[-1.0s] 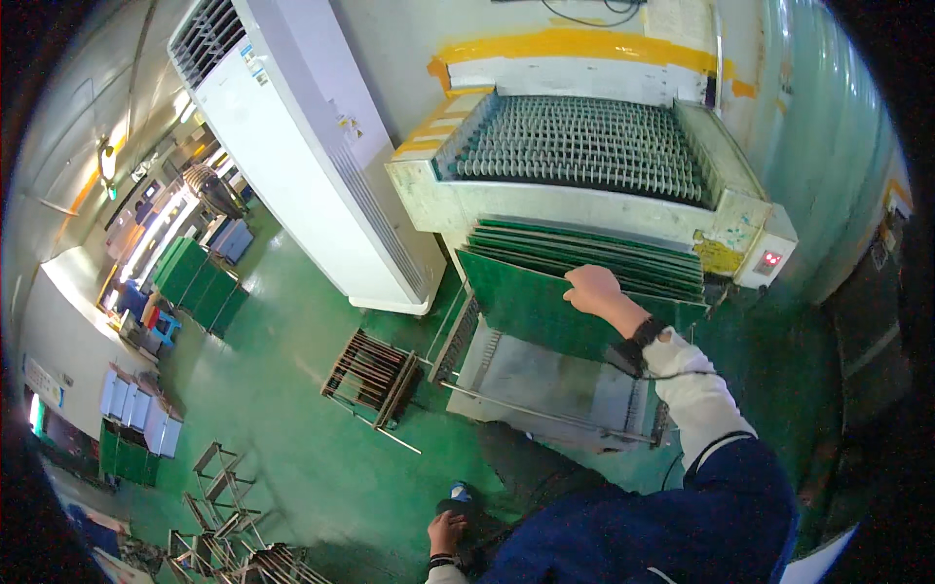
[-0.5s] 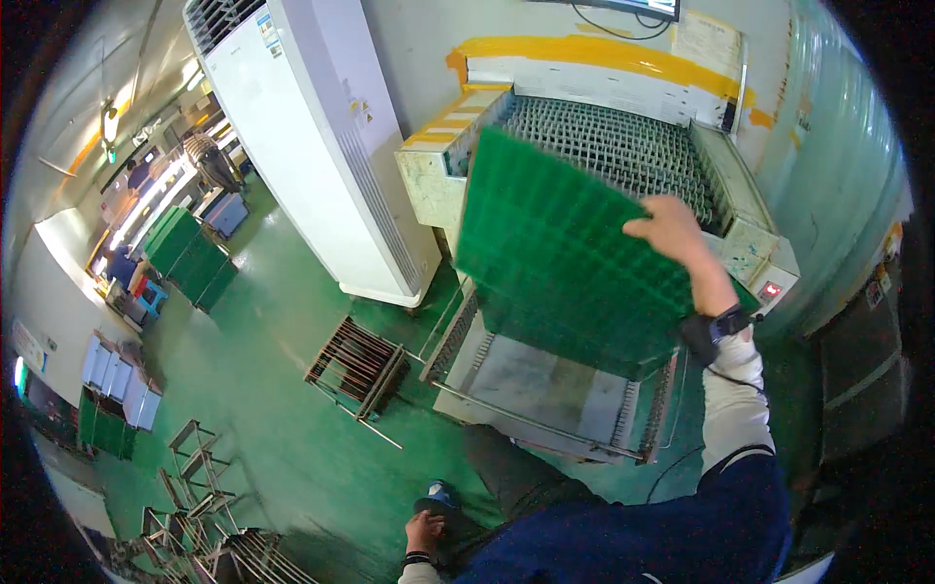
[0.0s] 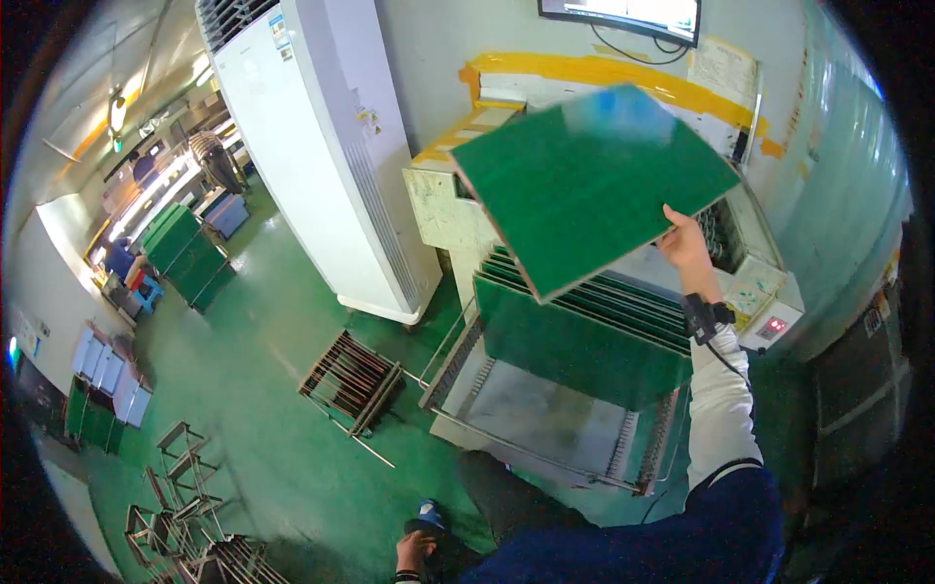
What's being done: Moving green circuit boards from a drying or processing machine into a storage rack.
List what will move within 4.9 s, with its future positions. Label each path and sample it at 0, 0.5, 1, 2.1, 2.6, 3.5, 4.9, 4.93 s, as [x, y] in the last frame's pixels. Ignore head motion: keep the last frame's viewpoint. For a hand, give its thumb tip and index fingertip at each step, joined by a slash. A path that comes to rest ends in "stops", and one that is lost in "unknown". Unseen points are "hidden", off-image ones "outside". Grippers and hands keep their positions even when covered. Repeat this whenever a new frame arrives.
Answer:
green circuit board: [589, 184] [615, 174] [598, 165] [613, 158] [613, 158] [613, 158] hidden hidden
right hand: [667, 207]/[663, 200] [642, 198]/[639, 201] [595, 193]/[599, 196] [589, 197]/[598, 184] [582, 345]/[582, 305] [580, 353]/[580, 314] [578, 319]/[583, 296] [577, 319]/[583, 296]

